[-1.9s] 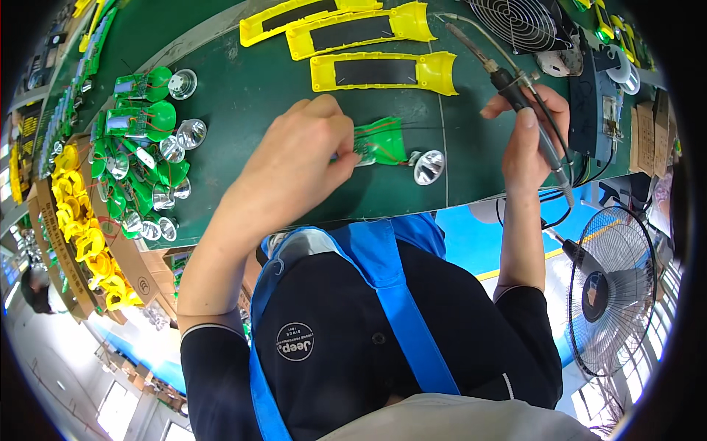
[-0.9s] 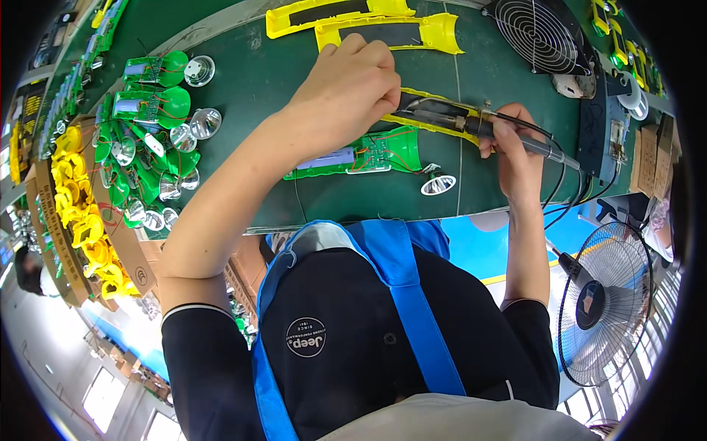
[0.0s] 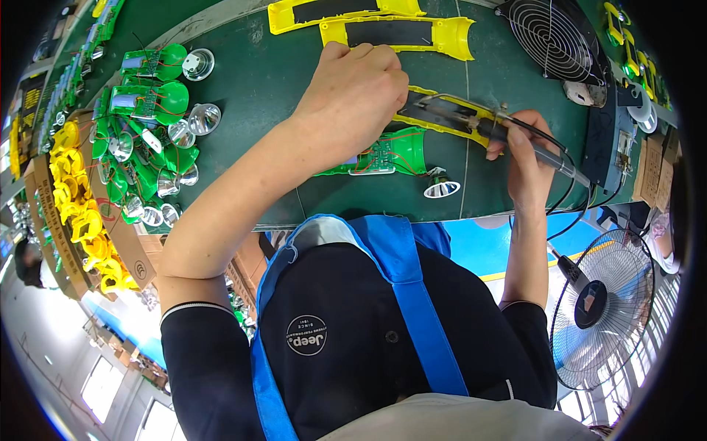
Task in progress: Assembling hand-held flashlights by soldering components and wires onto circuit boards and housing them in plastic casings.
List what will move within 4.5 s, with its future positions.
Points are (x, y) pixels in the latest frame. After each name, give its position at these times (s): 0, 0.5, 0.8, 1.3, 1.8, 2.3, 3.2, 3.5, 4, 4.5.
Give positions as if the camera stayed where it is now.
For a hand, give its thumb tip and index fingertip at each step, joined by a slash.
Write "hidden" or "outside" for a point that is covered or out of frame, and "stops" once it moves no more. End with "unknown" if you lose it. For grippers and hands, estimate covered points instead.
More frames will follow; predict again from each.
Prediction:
soldering iron with solder feed tube: (503, 133) (508, 137) (508, 137) (527, 122) (503, 119) (519, 139) (536, 144) (538, 149) (535, 160) (535, 163)
yellow flashlight casing with solar panel: (440, 114) (442, 113) (441, 114) (441, 114) (416, 121) stops
left hand: (392, 98)/(388, 100) (391, 100)/(388, 100) (389, 102)/(389, 102) (401, 123)/(398, 123) (421, 134)/(429, 129) (420, 121)/(417, 122) (422, 120)/(417, 122) (412, 127)/(421, 120) stops
right hand: (509, 128)/(503, 121) (518, 133)/(509, 123) (518, 137)/(508, 124) (540, 130)/(535, 111) (519, 125)/(506, 103) (519, 127)/(511, 126) (543, 137)/(527, 129) (551, 143)/(534, 135) (553, 163)/(536, 150) (555, 172)/(541, 159)

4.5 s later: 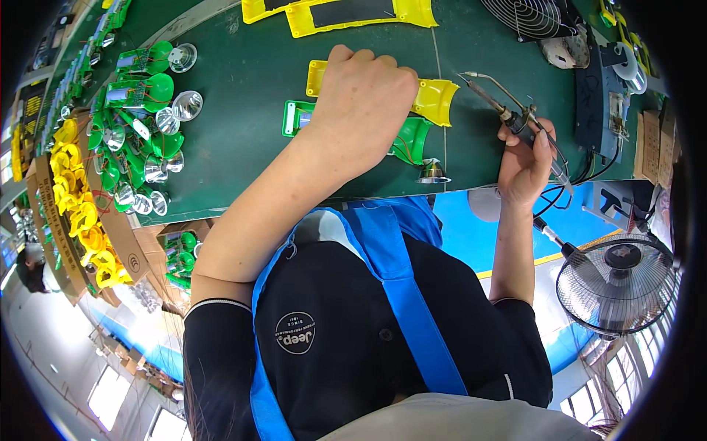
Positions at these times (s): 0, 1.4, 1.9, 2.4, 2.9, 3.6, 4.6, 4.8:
soldering iron with solder feed tube: (521, 129) (500, 127) (484, 123) (484, 126) (488, 127) (520, 60) (485, 81) (485, 76)
yellow flashlight casing with solar panel: (384, 92) (382, 88) (382, 88) (382, 88) (382, 88) (395, 84) outside outside
green flashlight half with battery, circuit board and reflector: (358, 128) (364, 132) (369, 134) (368, 134) (370, 134) (361, 129) outside outside
yellow flashlight casing with solar panel: (360, 12) (360, 12) (360, 12) (360, 12) (360, 12) (360, 12) (417, 63) (424, 61)
left hand: (386, 97)/(394, 91) (349, 135)/(357, 132) (356, 141)/(357, 140) (358, 140)/(356, 139) (358, 139)/(356, 139) (351, 91)/(359, 66) outside unknown
right hand: (543, 136)/(527, 124) (526, 129)/(506, 117) (482, 108)/(475, 109) (471, 118)/(470, 112) (497, 119)/(486, 113) (519, 75)/(530, 50) (470, 85)/(489, 65) (469, 92)/(488, 70)

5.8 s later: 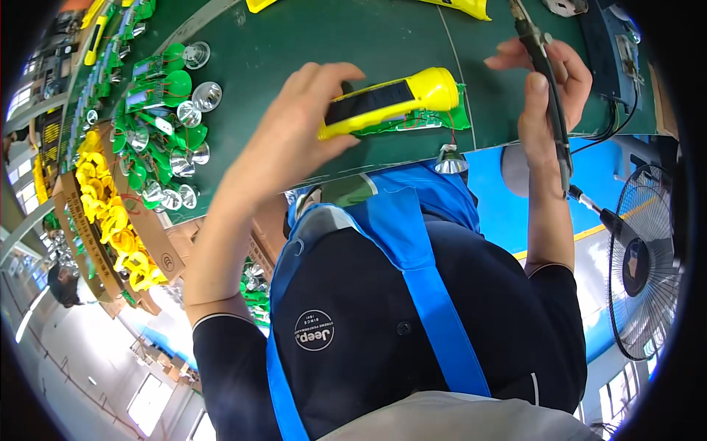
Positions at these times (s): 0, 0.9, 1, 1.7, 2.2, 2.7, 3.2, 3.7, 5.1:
soldering iron with solder feed tube: (541, 66) (491, 77) (490, 76) (490, 67) (487, 75) (479, 75) (477, 74) (489, 71) (517, 47)
yellow flashlight casing with solar panel: (387, 101) (391, 60) (391, 60) (418, 77) (409, 74) (407, 76) (404, 75) (409, 76) (352, 35)
green flashlight half with battery, circuit board and reflector: (403, 118) (402, 118) (402, 118) (402, 118) (402, 118) (402, 118) (402, 118) (402, 118) (372, 66)
yellow flashlight casing with solar panel: (455, 3) (455, 3) (455, 3) (455, 3) (455, 3) (455, 3) (455, 3) (455, 3) (458, 23)
left hand: (345, 135)/(359, 80) (344, 66)/(339, 56) (343, 65)/(340, 55) (384, 56)/(379, 48) (353, 85)/(354, 81) (358, 74)/(355, 77) (355, 74)/(354, 76) (352, 72)/(354, 75) (312, 91)/(286, 56)
right hand: (532, 76)/(544, 39) (470, 83)/(483, 47) (472, 86)/(483, 49) (487, 77)/(490, 52) (488, 62)/(486, 62) (472, 64)/(474, 66) (467, 67)/(469, 63) (496, 60)/(490, 59) (497, 41)/(508, 20)

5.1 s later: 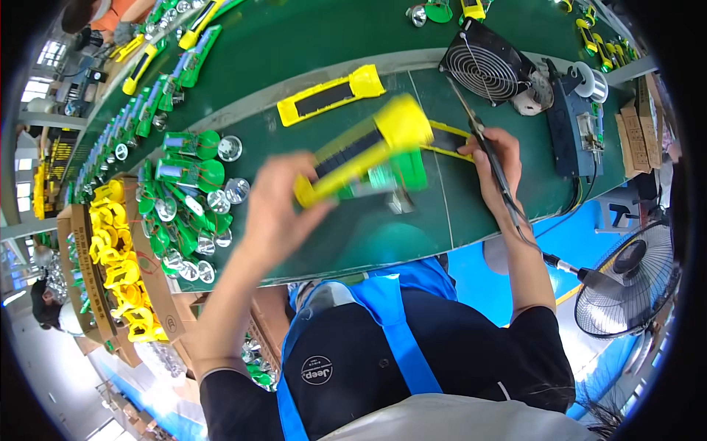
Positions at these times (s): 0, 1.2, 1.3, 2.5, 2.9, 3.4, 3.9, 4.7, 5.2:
soldering iron with solder feed tube: (489, 152) (479, 146) (473, 143) (490, 201) (487, 202) (493, 197) (499, 179) (452, 140) (485, 165)
yellow flashlight casing with solar panel: (362, 151) (331, 16) (331, 16) hidden hidden hidden hidden hidden hidden
green flashlight half with battery, circuit board and reflector: (376, 179) (340, 23) (340, 23) hidden hidden hidden hidden hidden hidden
yellow flashlight casing with solar panel: (444, 138) (429, 141) (422, 139) (404, 133) (404, 133) (404, 133) (404, 133) (402, 134) (425, 162)
green flashlight half with battery, circuit board and reflector: hidden (327, 153) (330, 185) (396, 184) (396, 184) (396, 184) (396, 184) (359, 204) (359, 204)
left hand: (328, 195)/(313, 166) (341, 162)/(331, 107) (335, 212)/(322, 153) (399, 195)/(401, 190) (400, 197)/(401, 190) (401, 198)/(401, 188) (400, 194)/(404, 189) (396, 162)/(394, 156) (377, 146)/(376, 144)
right hand: (474, 149)/(484, 129) (472, 156)/(477, 135) (468, 150)/(471, 130) (491, 194)/(488, 190) (485, 197)/(485, 192) (498, 194)/(493, 187) (508, 182)/(504, 170) (441, 139)/(447, 117) (486, 161)/(484, 153)

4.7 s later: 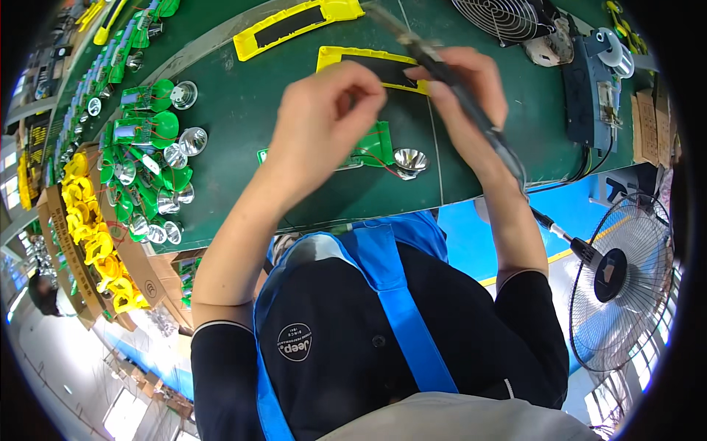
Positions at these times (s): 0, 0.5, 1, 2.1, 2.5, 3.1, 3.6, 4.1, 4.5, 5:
soldering iron with solder feed tube: (447, 83) (485, 116) (475, 117) (488, 119) (489, 119) (489, 91) (523, 120) (508, 117) (507, 118) (527, 126)
yellow flashlight casing with solar panel: (384, 72) (412, 105) (408, 105) (413, 106) (413, 105) (414, 106) (397, 115) stops
left hand: (374, 105)/(372, 97) (353, 85)/(352, 82) (364, 98)/(362, 97) (359, 96)/(361, 96) (364, 105)/(365, 97) (403, 155)/(414, 146) (404, 122)/(410, 115) (401, 123)/(409, 115) (409, 118)/(405, 119) (412, 119)/(407, 119)
right hand: (433, 80)/(442, 55) (487, 112)/(485, 103) (464, 105)/(464, 105) (496, 115)/(486, 106) (501, 123)/(492, 109) (498, 92)/(494, 77) (532, 112)/(519, 110) (502, 110)/(499, 107) (502, 109)/(500, 108) (534, 118)/(522, 114)

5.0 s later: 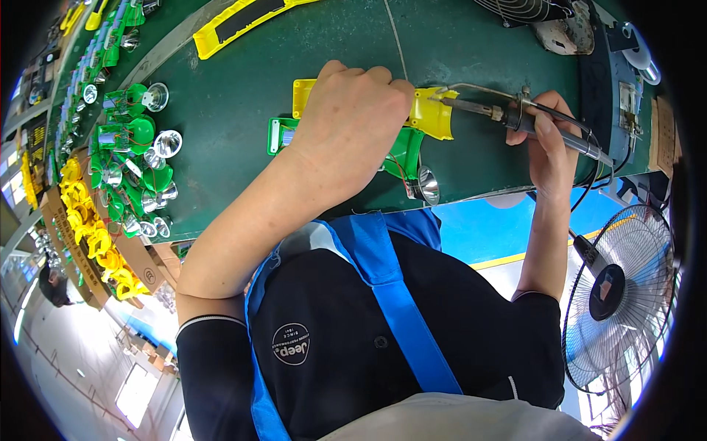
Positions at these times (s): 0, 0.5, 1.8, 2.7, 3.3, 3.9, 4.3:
soldering iron with solder feed tube: (530, 123) (531, 105) (497, 132) (491, 149) (525, 82) outside (445, 71)
yellow flashlight casing with solar panel: (373, 106) (369, 106) (375, 102) (375, 102) (378, 95) (267, 112) outside
yellow flashlight casing with solar panel: (251, 19) (251, 19) (251, 19) (251, 19) (251, 19) (279, 21) (342, 39)
green flashlight half with battery, circuit board and reflector: (346, 144) (346, 144) (362, 140) (359, 143) (350, 138) (300, 132) outside
left hand: (391, 110)/(385, 109) (375, 110)/(385, 101) (350, 156)/(354, 155) (355, 154)/(353, 153) (353, 82)/(341, 61) (252, 165)/(223, 146) outside
right hand: (540, 116)/(526, 108) (549, 105)/(531, 93) (508, 121)/(492, 116) (492, 142)/(489, 132) (544, 100)/(527, 61) outside (422, 67)/(442, 37)

